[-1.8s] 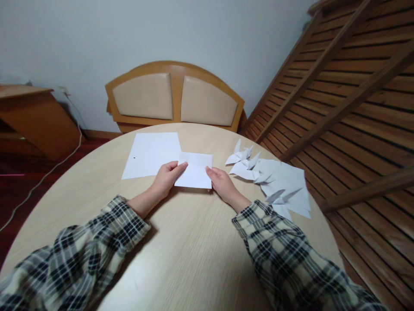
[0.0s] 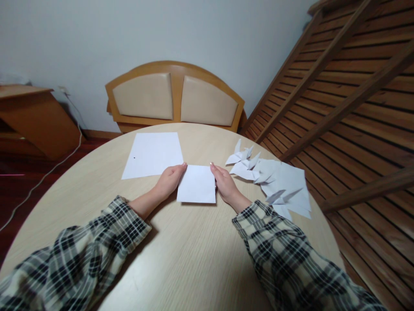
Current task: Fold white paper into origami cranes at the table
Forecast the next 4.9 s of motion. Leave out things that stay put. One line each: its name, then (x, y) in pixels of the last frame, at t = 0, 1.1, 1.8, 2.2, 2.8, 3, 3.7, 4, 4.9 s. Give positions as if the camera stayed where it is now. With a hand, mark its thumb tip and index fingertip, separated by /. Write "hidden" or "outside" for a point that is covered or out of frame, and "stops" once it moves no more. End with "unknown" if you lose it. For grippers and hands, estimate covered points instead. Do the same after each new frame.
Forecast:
folded white origami paper: (197, 184) (193, 160) (193, 157) (195, 159) (195, 160) (195, 162) (198, 162) (198, 165) (196, 165)
left hand: (188, 164)/(188, 178) (191, 166)/(190, 174) (191, 168)/(188, 170) (193, 168)/(189, 172) (193, 169)/(188, 172) (193, 169)/(188, 172) (182, 158)/(188, 168) (188, 163)/(186, 168) (183, 157)/(183, 168)
right hand: (210, 163)/(209, 176) (208, 164)/(207, 176) (207, 169)/(209, 154) (206, 170)/(208, 153) (206, 170)/(208, 153) (206, 171)/(207, 157) (206, 172)/(206, 169) (210, 169)/(205, 170) (205, 172)/(204, 163)

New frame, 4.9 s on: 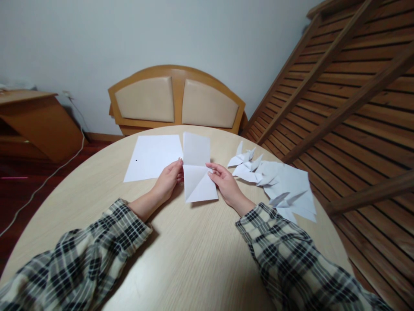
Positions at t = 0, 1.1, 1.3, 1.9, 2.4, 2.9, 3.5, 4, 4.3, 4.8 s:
folded white origami paper: (198, 168) (196, 171) (196, 171) (195, 169) (198, 175) (196, 172) (190, 158) (193, 165) (191, 164) (184, 161)
left hand: (185, 159)/(185, 171) (186, 163)/(184, 168) (185, 162)/(188, 166) (191, 169)/(193, 168) (195, 171)/(195, 174) (191, 167)/(192, 169) (188, 165)/(186, 172) (192, 171)/(188, 165) (194, 172)/(189, 167) (190, 167)/(187, 162)
right hand: (207, 174)/(206, 165) (206, 176)/(204, 167) (206, 176)/(204, 167) (212, 168)/(211, 162) (207, 172)/(210, 175) (211, 173)/(212, 169) (213, 166)/(207, 167) (207, 173)/(207, 169) (208, 177)/(209, 157) (206, 189)/(196, 164)

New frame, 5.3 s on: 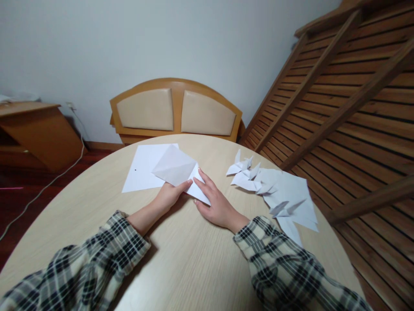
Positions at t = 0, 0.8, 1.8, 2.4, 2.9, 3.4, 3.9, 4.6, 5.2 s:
folded white origami paper: (183, 172) (194, 182) (194, 179) (191, 175) (192, 174) (189, 171) (182, 166) (180, 165) (177, 163)
left hand: (191, 180)/(189, 173) (197, 192)/(197, 183) (197, 189)/(192, 193) (195, 186)/(191, 193) (197, 185)/(195, 198) (195, 183)/(194, 198) (188, 176)/(190, 189) (189, 177)/(191, 184) (187, 175)/(189, 181)
right hand: (197, 201)/(192, 177) (209, 178)/(210, 188) (207, 180)/(214, 192) (203, 183)/(208, 194) (206, 179)/(208, 190) (205, 181)/(208, 192) (202, 184)/(205, 195) (202, 184)/(207, 197) (202, 185)/(208, 198)

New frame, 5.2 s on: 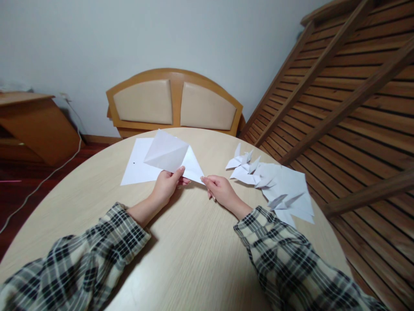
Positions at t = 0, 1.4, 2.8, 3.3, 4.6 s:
folded white origami paper: (176, 156) (194, 174) (187, 164) (191, 164) (188, 168)
left hand: (186, 168)/(188, 174) (199, 187)/(195, 189) (181, 163)/(186, 175) (183, 164)/(190, 172) (190, 170)/(193, 175)
right hand: (201, 178)/(207, 191) (206, 173)/(206, 186) (212, 167)/(214, 175) (208, 171)/(207, 166) (209, 186)/(196, 165)

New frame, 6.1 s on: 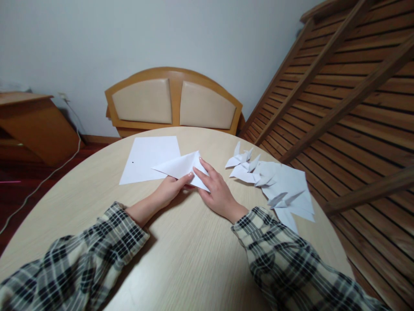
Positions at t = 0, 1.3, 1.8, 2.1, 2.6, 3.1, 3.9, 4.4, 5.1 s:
folded white origami paper: (188, 168) (198, 182) (199, 184) (199, 184) (200, 184) (198, 179) stops
left hand: (194, 175)/(195, 173) (198, 186)/(195, 188) (197, 188)/(198, 185) (198, 189)/(198, 185) (199, 190)/(199, 186) (200, 185)/(196, 192) (200, 183)/(196, 189) stops
right hand: (201, 188)/(191, 167) (208, 170)/(209, 180) (210, 169)/(213, 179) (210, 169)/(213, 178) (211, 168)/(213, 176) (207, 170)/(207, 175) (203, 174)/(202, 177) (206, 171)/(206, 182) (207, 169)/(207, 180)

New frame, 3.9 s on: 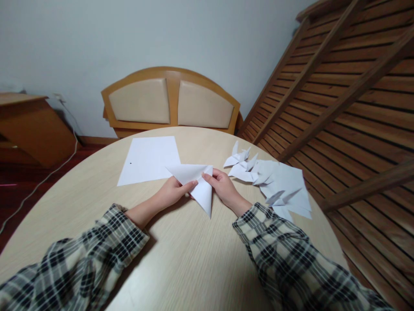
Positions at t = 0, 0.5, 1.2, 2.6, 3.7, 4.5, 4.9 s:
folded white origami paper: (197, 180) (196, 178) (197, 177) (192, 170) (184, 165) (177, 161) (178, 161)
left hand: (198, 183)/(194, 189) (197, 180)/(193, 187) (197, 183)/(195, 188) (191, 174)/(191, 182) (185, 170)/(187, 176) (181, 167)/(182, 172) (182, 167)/(183, 172)
right hand: (201, 174)/(201, 177) (205, 171)/(205, 182) (205, 169)/(205, 180) (202, 172)/(205, 183) stops

